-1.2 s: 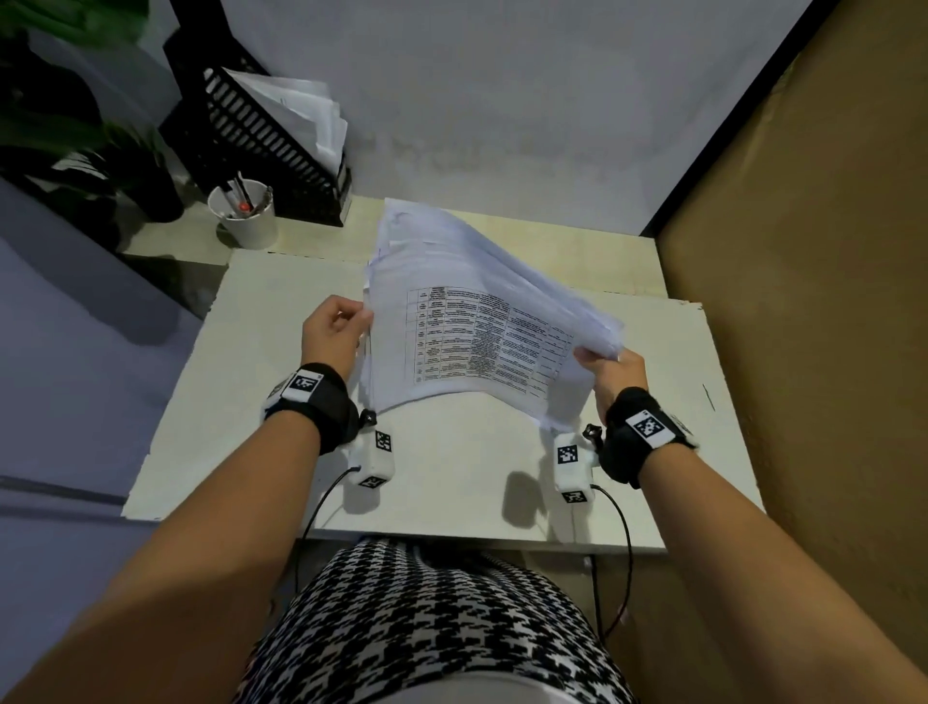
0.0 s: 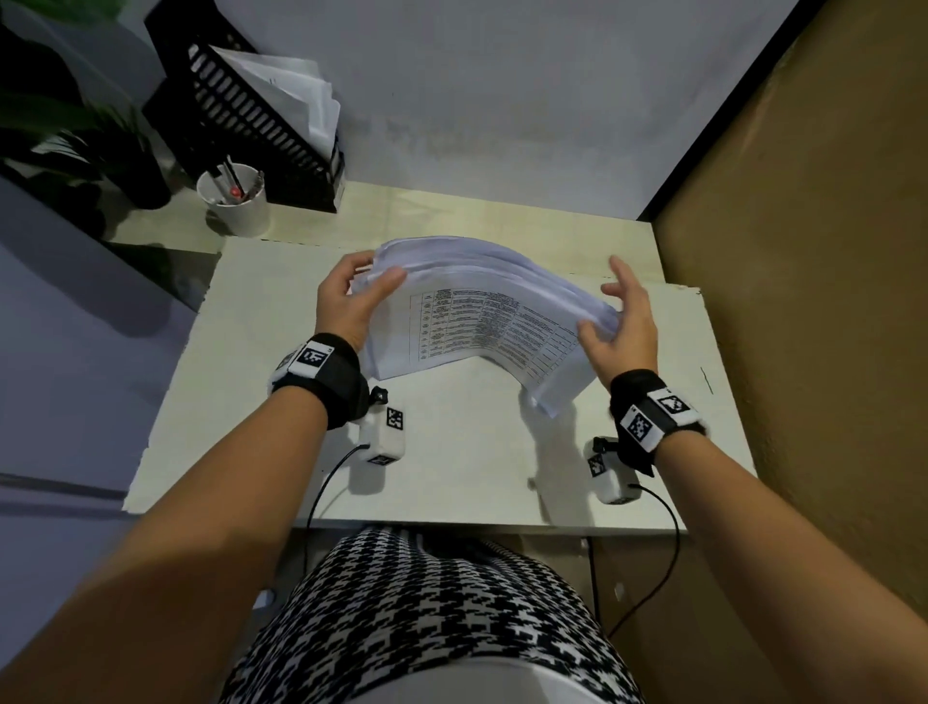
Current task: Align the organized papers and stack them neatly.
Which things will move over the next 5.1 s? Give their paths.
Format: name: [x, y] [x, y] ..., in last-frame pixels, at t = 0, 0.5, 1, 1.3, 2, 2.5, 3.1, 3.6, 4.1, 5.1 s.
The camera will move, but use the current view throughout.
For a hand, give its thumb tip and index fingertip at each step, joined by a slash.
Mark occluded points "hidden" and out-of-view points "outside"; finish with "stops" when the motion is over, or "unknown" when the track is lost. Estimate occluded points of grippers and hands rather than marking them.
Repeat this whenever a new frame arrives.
stack of printed white papers: [486, 308] [481, 312] [480, 310] [473, 308] [467, 310] [478, 244] [479, 261] [479, 247] [482, 245] [480, 260]
left hand: [406, 268]/[388, 258] [357, 273]/[350, 265] [384, 250]/[389, 261] [408, 297]/[387, 281] [379, 309]/[382, 297] [387, 246]/[382, 233] [433, 230]/[398, 200] [426, 131]/[415, 161] [407, 154]/[409, 172] [436, 218]/[403, 208]
right hand: [587, 321]/[614, 260] [585, 327]/[585, 295] [577, 334]/[588, 309] [546, 333]/[579, 302] [486, 295]/[462, 244] [559, 236]/[552, 217] [547, 247]/[588, 218] [566, 212]/[570, 166] [568, 210]/[597, 152] [549, 256]/[575, 235]

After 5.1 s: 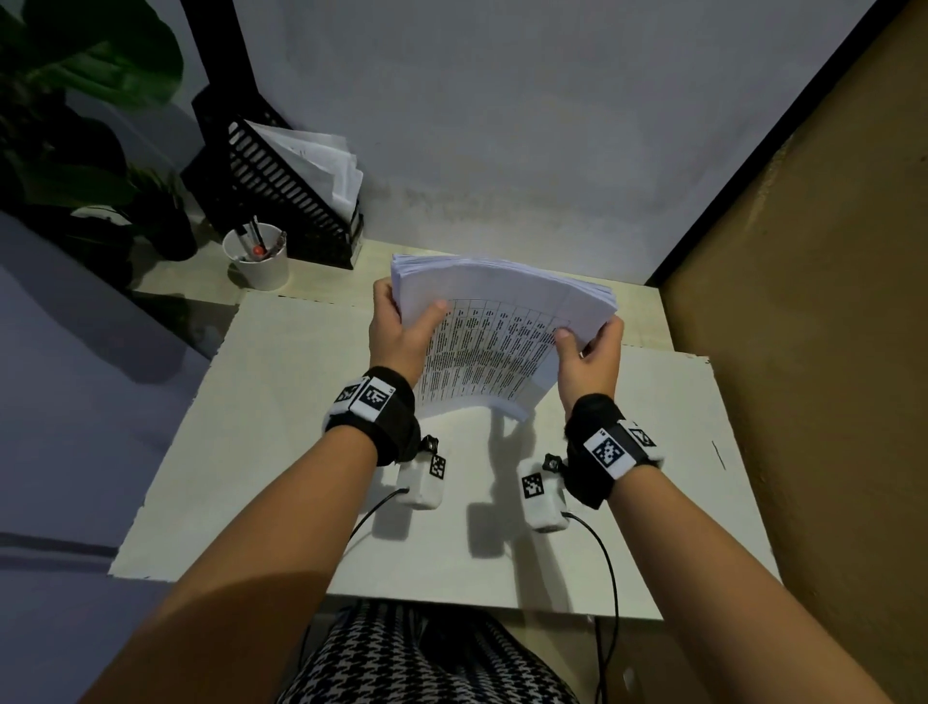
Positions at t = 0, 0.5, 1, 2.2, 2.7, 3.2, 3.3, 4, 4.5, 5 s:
stack of printed white papers: [490, 337] [492, 331] [490, 330] [480, 305] [453, 403] [447, 409] stops
left hand: [449, 299]/[417, 286] [430, 234]/[430, 244] [451, 253]/[416, 248] [401, 355]/[408, 342] [381, 414]/[383, 424] [375, 422]/[373, 412] [376, 422]/[372, 412] [364, 432]/[360, 442] [360, 451]/[365, 453] [357, 461]/[369, 460]
right hand: [558, 334]/[584, 313] [573, 309]/[571, 268] [575, 312]/[641, 271] [527, 378]/[535, 361] [516, 421]/[515, 425] [511, 441]/[509, 441] [509, 440]/[508, 440] [536, 428]/[521, 436] [514, 429]/[517, 446] [516, 429]/[514, 443]

